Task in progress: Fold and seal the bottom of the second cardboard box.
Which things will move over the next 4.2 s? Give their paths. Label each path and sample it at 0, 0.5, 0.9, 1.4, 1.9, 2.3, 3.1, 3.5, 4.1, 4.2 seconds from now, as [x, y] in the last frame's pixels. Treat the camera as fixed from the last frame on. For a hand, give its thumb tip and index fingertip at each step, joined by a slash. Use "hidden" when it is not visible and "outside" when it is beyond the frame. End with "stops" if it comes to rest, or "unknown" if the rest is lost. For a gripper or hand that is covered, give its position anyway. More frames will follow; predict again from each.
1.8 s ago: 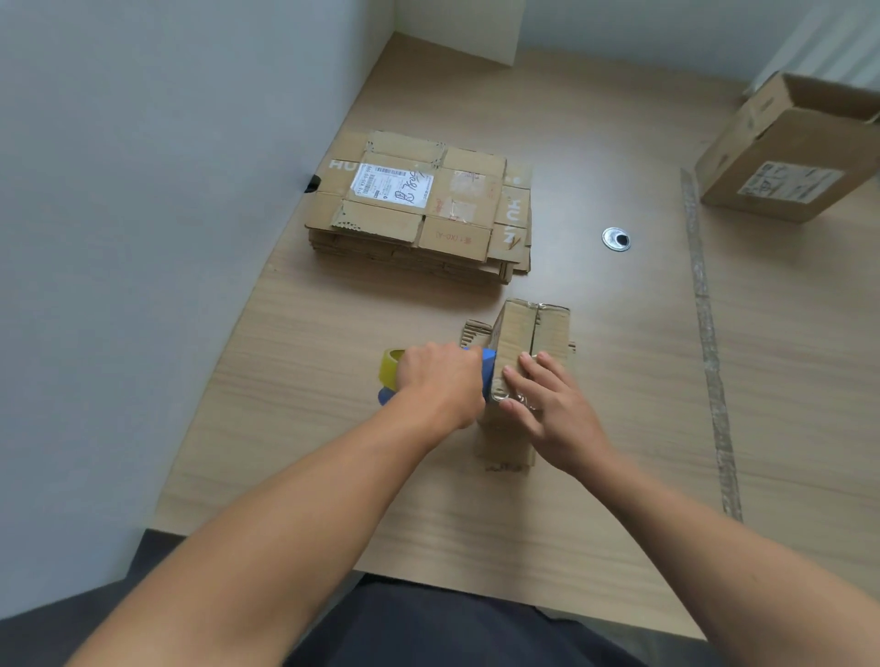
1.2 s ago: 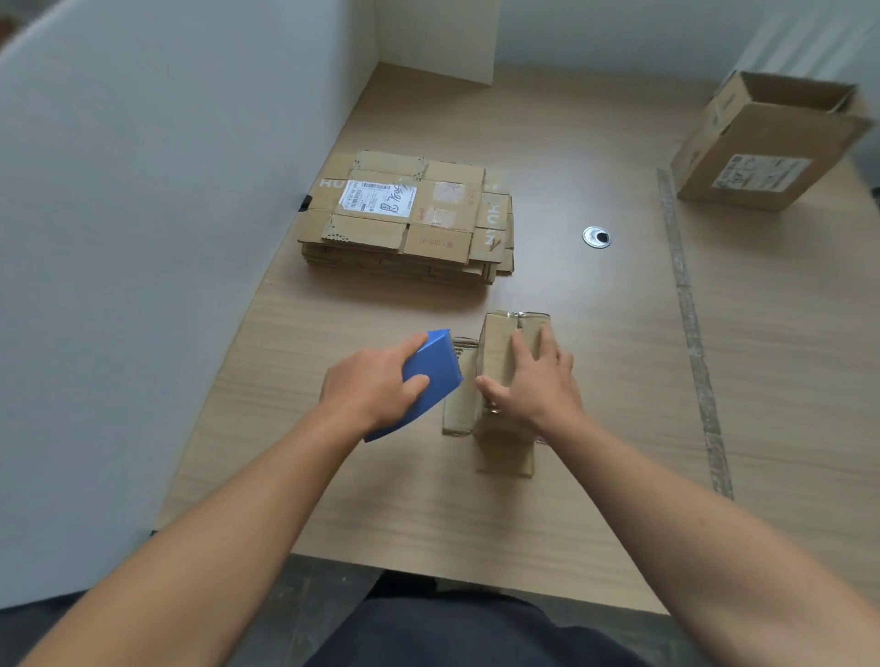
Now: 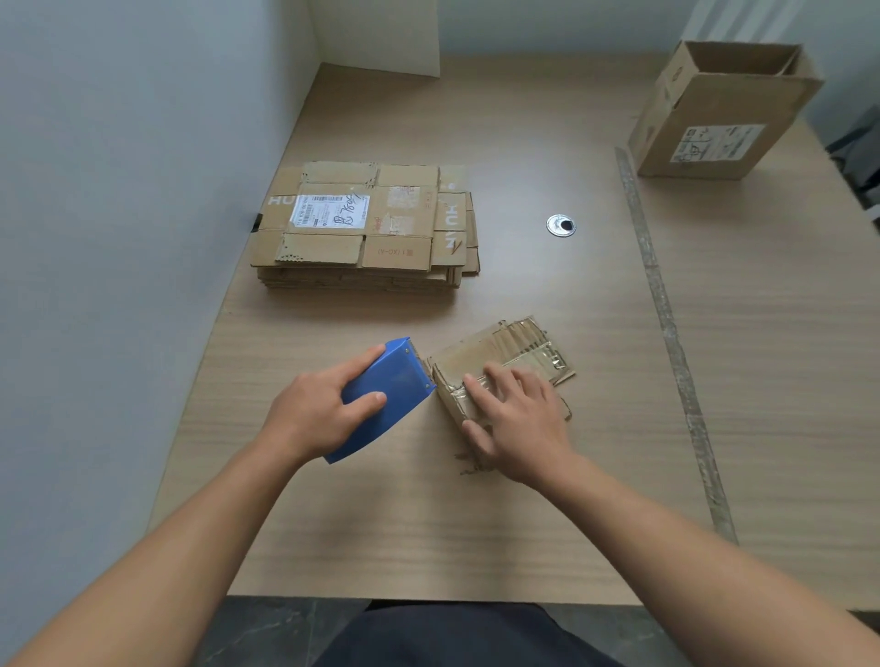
blue tape dispenser: [382, 397] [400, 380] [397, 389] [402, 395] [416, 420] [399, 439] [406, 420] stops
small cardboard box marked 3753: [495, 378] [493, 357] [488, 366] stops
left hand: [377, 392]/[380, 342] [390, 394]/[400, 336] [397, 418]/[417, 372] [404, 423]/[428, 385] [398, 437]/[430, 379] [405, 431]/[430, 395] [419, 411]/[443, 386] stops
right hand: [469, 428]/[475, 389] [495, 415]/[483, 386] [488, 409]/[481, 376] [468, 393]/[461, 382] [522, 398]/[519, 408] [562, 405]/[575, 422] [536, 399]/[539, 411] [522, 415]/[535, 410] [529, 406]/[541, 404] [523, 399]/[530, 386]

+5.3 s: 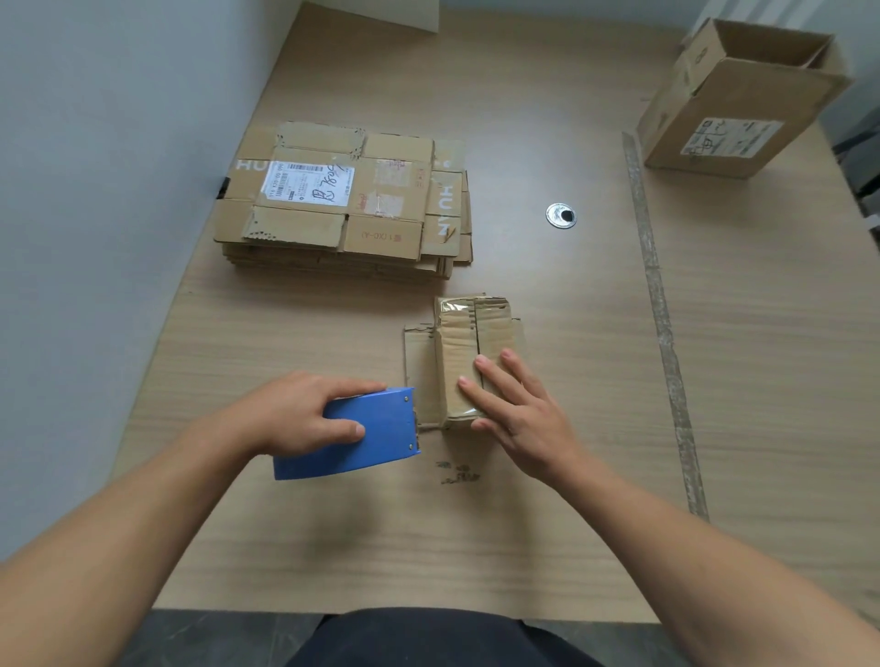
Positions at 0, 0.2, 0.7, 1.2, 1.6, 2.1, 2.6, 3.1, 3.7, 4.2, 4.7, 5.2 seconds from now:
blue tape dispenser: [352, 435] [376, 419] [418, 409] [377, 379] [332, 394] [338, 408] stops
small cardboard box marked 3753: [470, 362] [470, 362] [479, 355] [488, 369] [476, 383] [476, 423] [477, 430] [471, 425] stops
left hand: [366, 425]/[389, 383] [389, 401]/[409, 360] [411, 394]/[419, 365] [384, 382]/[390, 333] [354, 412]/[347, 351] [432, 435]/[416, 390] [425, 414]/[422, 393] [437, 409]/[418, 366] [440, 412]/[417, 367] [444, 409]/[424, 373] [451, 425]/[416, 372] [446, 419]/[435, 385]
right hand: [477, 407]/[468, 371] [477, 406]/[468, 372] [473, 404]/[464, 371] [454, 420]/[463, 375] [497, 345]/[507, 305] [518, 386]/[528, 351] [524, 384]/[521, 368] [505, 406]/[526, 362] [509, 408]/[522, 374] [536, 451]/[546, 413] [522, 415]/[541, 383] [522, 400]/[536, 376]

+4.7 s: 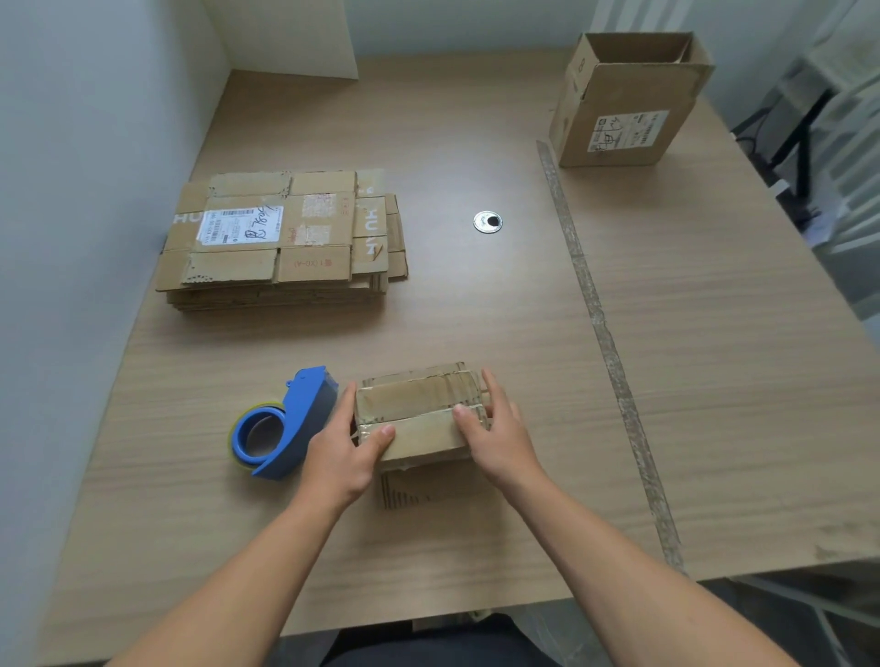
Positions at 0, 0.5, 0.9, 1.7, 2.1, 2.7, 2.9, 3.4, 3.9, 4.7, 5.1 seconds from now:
small cardboard box marked 3753: [424, 428] [423, 427] [420, 426] [429, 374] [427, 374] [436, 389] [438, 409] [431, 391] [433, 395] [442, 372] [444, 371]
left hand: [390, 426]/[355, 382] [386, 421]/[375, 392] [394, 410]/[373, 389] [380, 389]/[374, 362] [370, 385]/[375, 365] [377, 381]/[385, 365] [376, 380]/[387, 373] [371, 384]/[363, 361] [382, 376]/[375, 340] [372, 349]/[368, 328] [390, 359]/[380, 314]
right hand: [457, 406]/[476, 374] [457, 392]/[471, 369] [424, 408]/[453, 374] [479, 377]/[480, 339] [479, 372]/[473, 354] [474, 366]/[469, 351] [478, 368]/[472, 373] [493, 340]/[483, 347] [482, 353]/[485, 327] [499, 334]/[500, 320] [497, 354]/[505, 309]

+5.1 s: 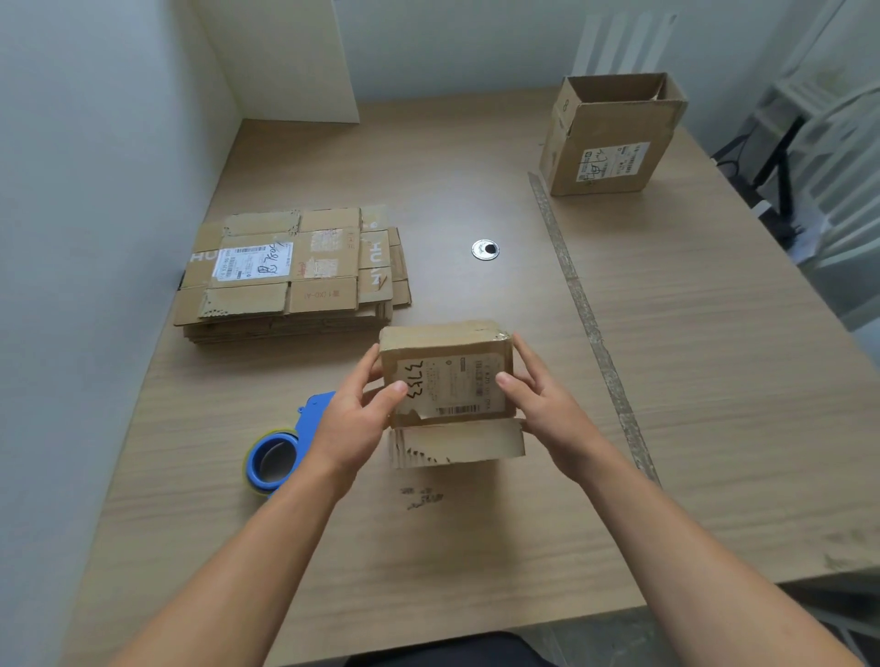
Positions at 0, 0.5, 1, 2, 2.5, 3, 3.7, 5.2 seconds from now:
small cardboard box marked 3753: [450, 392] [452, 396] [450, 418] [449, 413] [445, 416] [446, 409] [452, 401] [687, 293]
left hand: [398, 382]/[387, 340] [390, 400]/[393, 367] [385, 407]/[395, 385] [406, 448]/[423, 397] [408, 443]/[393, 395] [418, 450]/[377, 374] [413, 442]/[407, 418] [561, 317]/[564, 284]
right hand: [499, 374]/[505, 332] [522, 359]/[492, 359] [519, 365]/[493, 369] [503, 374]/[495, 372] [497, 379]/[492, 377] [509, 380]/[504, 357] [484, 459]/[497, 373] [710, 334]/[770, 287]

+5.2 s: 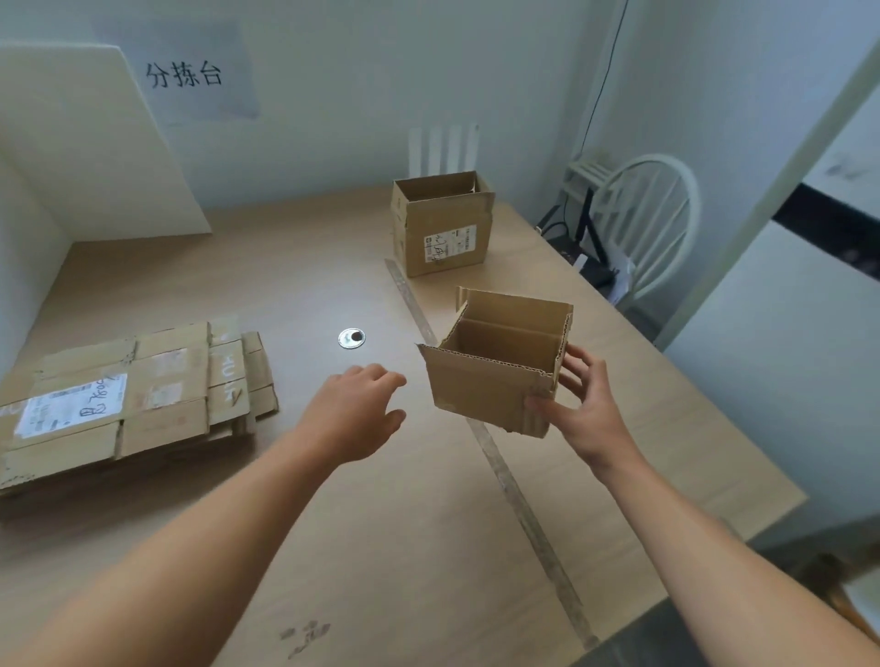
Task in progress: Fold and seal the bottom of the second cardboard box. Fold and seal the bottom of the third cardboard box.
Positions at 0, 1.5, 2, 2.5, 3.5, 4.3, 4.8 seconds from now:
small cardboard box marked 3753: [498, 363] [524, 221] stops
cardboard box with white label marked 7805: [117, 399] [117, 399] [117, 399] [117, 399] [117, 399] [202, 418] [233, 399]
left hand: [406, 402]/[405, 369] [505, 246]/[496, 238] [491, 252]/[478, 242] [439, 342]/[422, 330] [60, 483]/[51, 475] [74, 424]/[58, 427] [102, 418]/[62, 403]
right hand: [524, 395]/[561, 343] [550, 225]/[551, 217] [569, 230]/[569, 231] [493, 302]/[491, 298] [197, 412]/[215, 402] [189, 373]/[209, 368] [271, 361]/[250, 359]

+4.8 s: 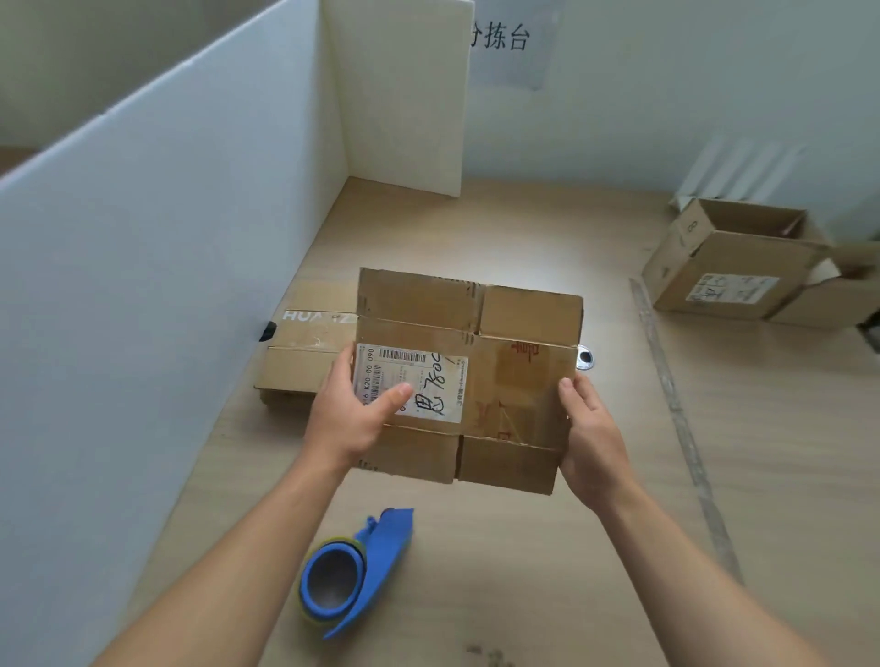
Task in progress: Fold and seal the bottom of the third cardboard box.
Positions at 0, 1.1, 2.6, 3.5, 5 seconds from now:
blue tape dispenser: [355, 569] [355, 569] [355, 569] [355, 569] [367, 551]
cardboard box with white label marked 7805: [465, 381] [537, 472] [542, 536] [538, 529] [497, 570]
left hand: [415, 385]/[370, 347] [535, 521]/[473, 458] [564, 624]/[558, 571] [557, 562]/[532, 492] [417, 558]/[395, 508]
right hand: [560, 381]/[537, 369] [691, 508]/[653, 481] [634, 528]/[647, 466] [620, 521]/[627, 472] [534, 584]/[524, 545]

